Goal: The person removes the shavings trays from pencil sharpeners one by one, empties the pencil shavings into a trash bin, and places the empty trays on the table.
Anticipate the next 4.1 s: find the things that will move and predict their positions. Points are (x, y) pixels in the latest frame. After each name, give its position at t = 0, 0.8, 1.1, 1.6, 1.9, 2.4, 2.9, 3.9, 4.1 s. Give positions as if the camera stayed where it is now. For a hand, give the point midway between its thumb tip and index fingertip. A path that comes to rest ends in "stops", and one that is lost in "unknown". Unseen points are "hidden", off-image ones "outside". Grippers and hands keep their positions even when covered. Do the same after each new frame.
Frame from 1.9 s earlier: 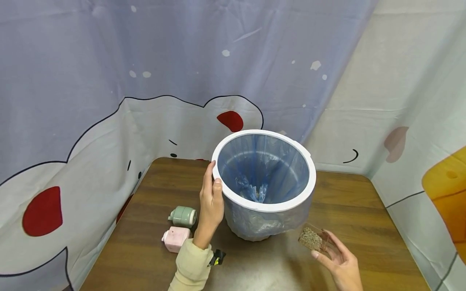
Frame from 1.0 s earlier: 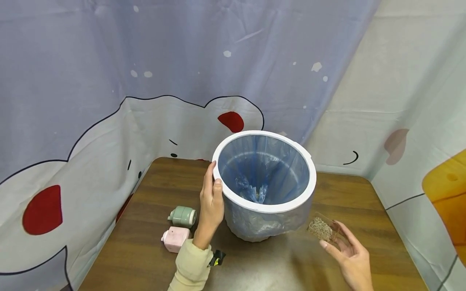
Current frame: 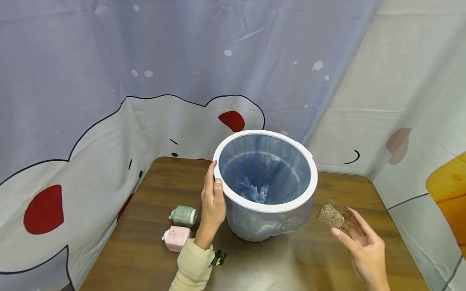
clear plastic shavings tray: (333, 215) (334, 209) (336, 205) (337, 203) (339, 199) (336, 192) (332, 187) (317, 179) (313, 178)
right hand: (337, 219) (337, 212) (339, 209) (342, 205) (342, 202) (339, 196) (337, 191) (320, 182) (317, 181)

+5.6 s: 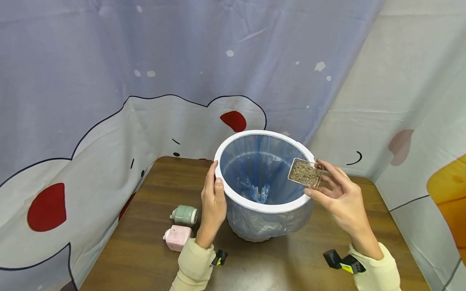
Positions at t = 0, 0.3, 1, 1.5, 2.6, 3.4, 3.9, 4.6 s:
clear plastic shavings tray: (305, 173) (302, 171) (297, 169) (292, 169) (287, 169) stops
right hand: (308, 177) (305, 174) (299, 172) (294, 172) (289, 172) (288, 172) stops

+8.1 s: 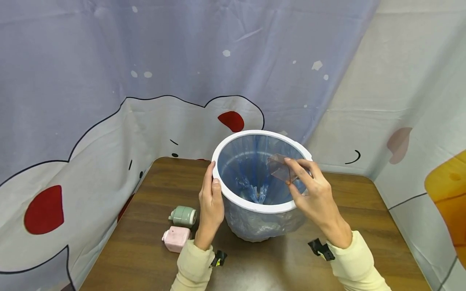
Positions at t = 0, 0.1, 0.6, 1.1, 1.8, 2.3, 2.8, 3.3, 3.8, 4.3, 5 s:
clear plastic shavings tray: (282, 168) (282, 168) (281, 169) (281, 169) (283, 169) (286, 170) (294, 174) (304, 177) (309, 181) (314, 183) (320, 185)
right hand: (284, 171) (283, 171) (284, 172) (285, 172) (287, 170) (290, 172) (298, 175) (307, 178) (312, 181) (317, 183) (323, 186)

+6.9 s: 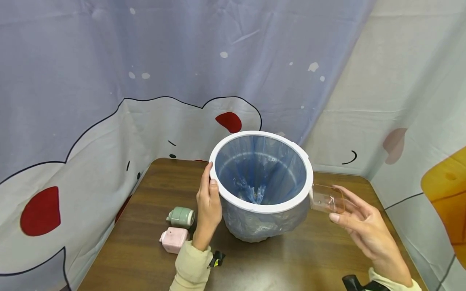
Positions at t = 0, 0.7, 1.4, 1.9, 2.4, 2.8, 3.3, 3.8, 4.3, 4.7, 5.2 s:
clear plastic shavings tray: (327, 200) (325, 205) (321, 211) (319, 215) (315, 219) (313, 224) (310, 231) (305, 238) (299, 244) (294, 247) (284, 252)
right hand: (330, 199) (328, 205) (324, 210) (321, 214) (317, 219) (316, 223) (312, 230) (309, 236) (303, 241) (298, 244) (287, 248)

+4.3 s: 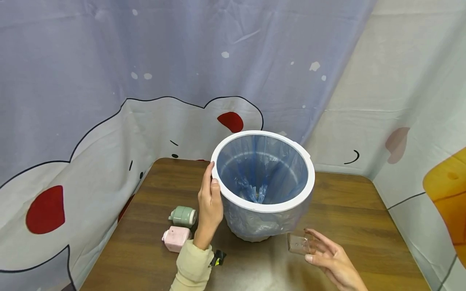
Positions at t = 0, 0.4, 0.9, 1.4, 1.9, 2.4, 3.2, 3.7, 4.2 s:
clear plastic shavings tray: (301, 243) (295, 246) (285, 251) (276, 253) (267, 256) (255, 258) (246, 260) stops
right hand: (304, 240) (299, 244) (289, 248) (280, 251) (270, 254) (259, 254) (249, 256) stops

